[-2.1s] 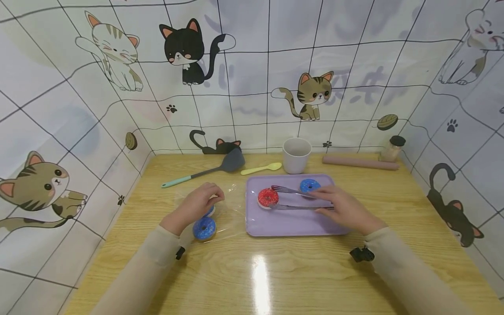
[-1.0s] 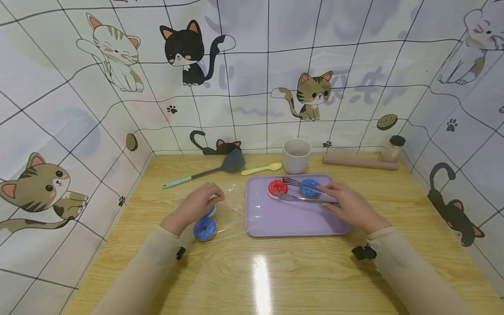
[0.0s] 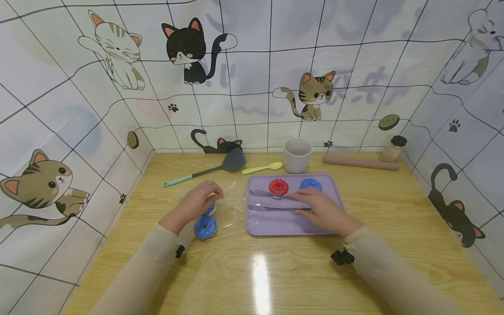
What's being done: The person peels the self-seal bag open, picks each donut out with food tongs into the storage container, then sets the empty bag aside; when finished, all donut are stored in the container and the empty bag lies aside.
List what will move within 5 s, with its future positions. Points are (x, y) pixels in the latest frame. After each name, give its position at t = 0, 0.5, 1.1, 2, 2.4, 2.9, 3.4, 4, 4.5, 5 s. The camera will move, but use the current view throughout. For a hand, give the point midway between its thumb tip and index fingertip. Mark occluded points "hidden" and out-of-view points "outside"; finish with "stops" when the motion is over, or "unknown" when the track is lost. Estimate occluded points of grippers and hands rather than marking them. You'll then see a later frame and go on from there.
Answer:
metal food tongs: (280, 202) (261, 205) (243, 204) (244, 206) (259, 204) (286, 204) (318, 211) (352, 216) (361, 219) (362, 219)
blue donut with dark sprinkles: (210, 209) (210, 209) (210, 209) (212, 207) (223, 205) (247, 201) (275, 206) (306, 209) (316, 211) (316, 212)
right hand: (294, 205) (273, 206) (255, 206) (255, 207) (270, 207) (297, 207) (330, 213) (364, 219) (375, 223) (373, 224)

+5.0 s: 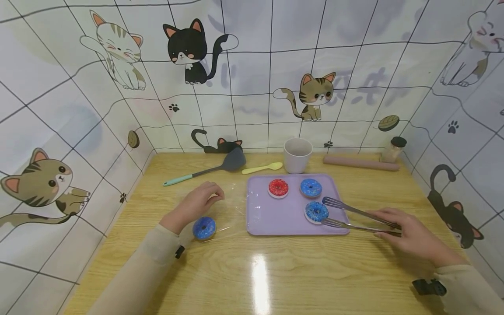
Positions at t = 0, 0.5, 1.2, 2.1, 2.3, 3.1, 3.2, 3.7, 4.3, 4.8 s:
metal food tongs: (361, 220) (335, 215) (282, 208) (251, 212) (245, 215) (238, 218) (238, 219) (238, 219) (250, 215) (277, 212)
blue frosted donut: (205, 228) (205, 228) (205, 228) (205, 228) (205, 228) (205, 228) (205, 228) (202, 225) (216, 219) (239, 214)
right hand: (373, 224) (348, 218) (295, 209) (263, 214) (258, 214) (249, 217) (249, 218) (249, 218) (263, 215) (288, 213)

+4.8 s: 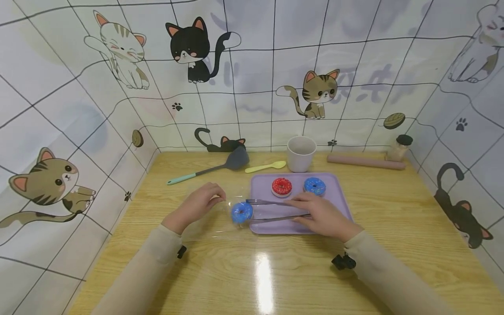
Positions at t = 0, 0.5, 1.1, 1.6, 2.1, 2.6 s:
metal food tongs: (280, 211) (298, 215) (318, 213) (320, 213) (345, 209) (381, 199)
blue frosted donut: (242, 213) (259, 213) (279, 210) stops
left hand: (226, 200) (226, 200) (223, 201) (221, 200) (219, 200) (214, 201)
right hand: (291, 212) (312, 217) (333, 216) (334, 216) (357, 214) (395, 208)

